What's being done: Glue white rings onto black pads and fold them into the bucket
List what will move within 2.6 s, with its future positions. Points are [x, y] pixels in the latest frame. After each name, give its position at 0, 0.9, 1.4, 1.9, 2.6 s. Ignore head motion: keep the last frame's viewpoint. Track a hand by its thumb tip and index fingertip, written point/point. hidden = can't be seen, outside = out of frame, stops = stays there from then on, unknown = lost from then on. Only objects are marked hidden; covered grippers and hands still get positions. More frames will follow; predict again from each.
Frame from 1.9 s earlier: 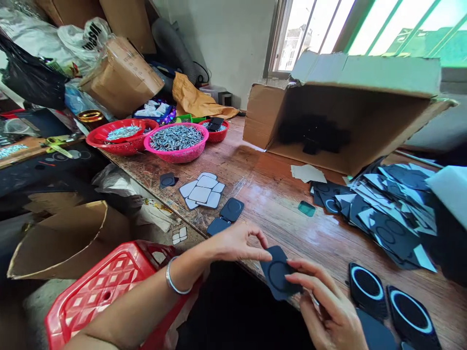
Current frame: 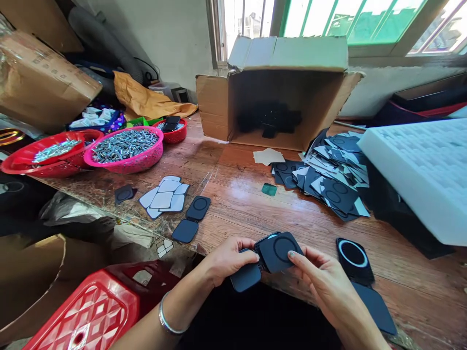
left hand: [262, 260]/[266, 261] [261, 266]/[267, 266] [262, 266]/[269, 267] [266, 263]/[268, 268] [266, 262]/[275, 268]
right hand: [288, 252]/[284, 254] [282, 255]/[280, 259] [282, 254]/[279, 256] [282, 255]/[282, 261] [286, 257]/[287, 271]

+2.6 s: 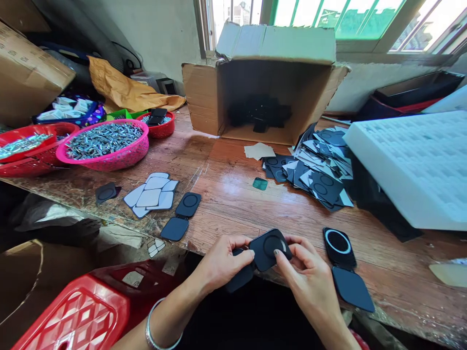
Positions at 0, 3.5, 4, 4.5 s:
bunch of white backing papers: [151, 193] [151, 193] [156, 190] [189, 193]
left hand: [257, 255]/[266, 260] [111, 219]/[103, 217] [159, 180]/[158, 179] [192, 184]/[188, 180]
right hand: [277, 249]/[278, 263] [218, 247]/[222, 241] [216, 247]/[217, 245] [218, 246]/[216, 247]

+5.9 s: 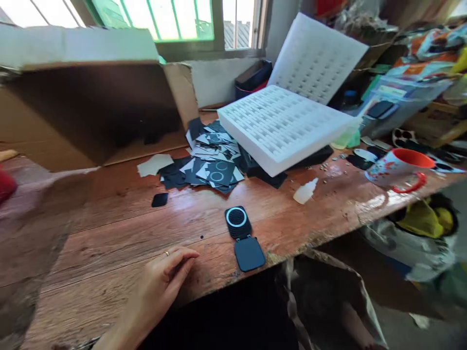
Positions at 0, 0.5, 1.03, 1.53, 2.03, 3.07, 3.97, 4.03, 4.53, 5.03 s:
heap of black folding pads: [142, 129] [142, 129] [142, 129] [138, 127] [136, 151] [165, 167] [152, 174] [152, 178] [144, 179] [130, 177]
left hand: [192, 259]/[199, 258] [151, 206]/[155, 201] [137, 187]/[132, 180] [143, 190]/[138, 182] [124, 183]/[112, 176] [118, 181]/[114, 178] [112, 182]/[107, 177] [115, 182]/[110, 177] [119, 182]/[119, 177] [131, 192]/[119, 185]
right hand: [309, 287]/[307, 276] [227, 224]/[232, 228] [161, 150]/[155, 139] [145, 133]/[145, 126] [150, 162]/[144, 160] [127, 143]/[127, 135] [140, 134]/[150, 128] [144, 138]/[153, 132] [150, 159]/[151, 151] [160, 205]/[156, 191]

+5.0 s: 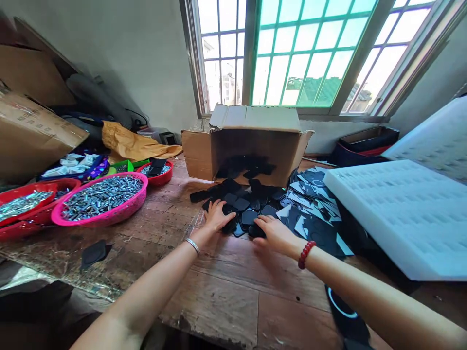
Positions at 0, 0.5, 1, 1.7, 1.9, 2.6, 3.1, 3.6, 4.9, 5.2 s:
black folding pad with ribbed panel: hidden [211, 227] [239, 295] [240, 290] [242, 275] [255, 287] [257, 292] [254, 284] [259, 312] [259, 312]
black folding pad with ribbed panel: [258, 229] [266, 260] [292, 286] [282, 279] [293, 295] [284, 314] [288, 312] [284, 307] [287, 324] [287, 324]
left hand: [235, 213]/[227, 203] [207, 228]/[215, 216] [240, 340]/[252, 309] [240, 326]/[245, 287] [220, 286]/[224, 264] [257, 316]/[263, 289] [262, 321]/[267, 295] [282, 339]/[284, 302] [264, 284]/[270, 301] [256, 274]/[269, 297]
right hand: [256, 236]/[254, 221] [273, 256]/[252, 248] [275, 266]/[276, 271] [290, 272]/[283, 273] [291, 282]/[284, 256] [280, 313]/[276, 286] [298, 313]/[292, 282] [355, 294]/[349, 294] unknown

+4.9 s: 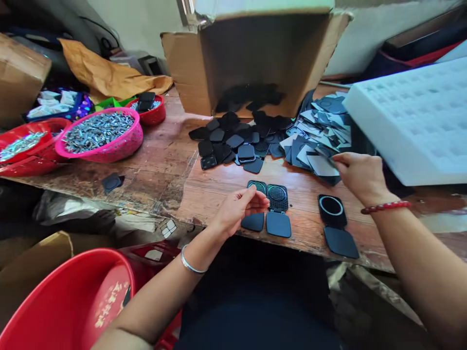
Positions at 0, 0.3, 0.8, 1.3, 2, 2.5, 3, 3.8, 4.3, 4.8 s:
black folding pad with ribbed panel: [254, 207] [254, 207] [254, 207] [254, 207] [254, 207] [254, 207] [254, 207] [254, 207] [255, 204] [239, 209]
black die-cut sticker sheet: hidden [332, 141] [267, 180] [269, 193] [289, 186] [264, 171] [301, 168] [299, 164] stops
black cover sticker with embossed circle: hidden hidden hidden hidden hidden [353, 181] [349, 185] [279, 191] [281, 181] [267, 197]
left hand: [260, 184]/[264, 200] [253, 182]/[265, 199] [267, 195]/[269, 187] [267, 179]/[259, 204] [285, 183]/[272, 200] [265, 175]/[262, 177] [300, 173]/[303, 167] [273, 202]/[270, 200] [262, 221]/[253, 177] [245, 207]/[247, 205]

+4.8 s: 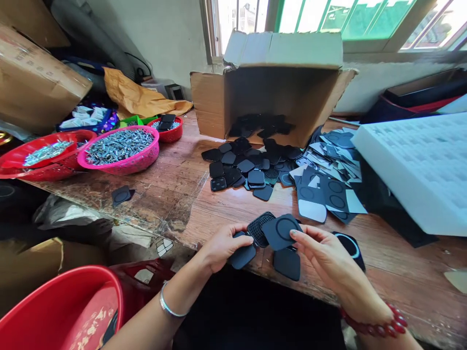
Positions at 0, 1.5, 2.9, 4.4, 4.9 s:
black folding pad with ribbed panel: [250, 241] [265, 263] [265, 264] [270, 269] [270, 268]
black cover sticker with embossed circle: [282, 231] [284, 245] [285, 252] [290, 251] [291, 251]
left hand: [258, 240]/[259, 237] [275, 255]/[276, 254] [273, 256]/[277, 252] [280, 261]/[281, 257] [283, 255]/[280, 256]
right hand: [289, 230]/[284, 232] [289, 242]/[283, 244] [294, 253]/[298, 263] [297, 249]/[295, 255] [298, 248]/[300, 258]

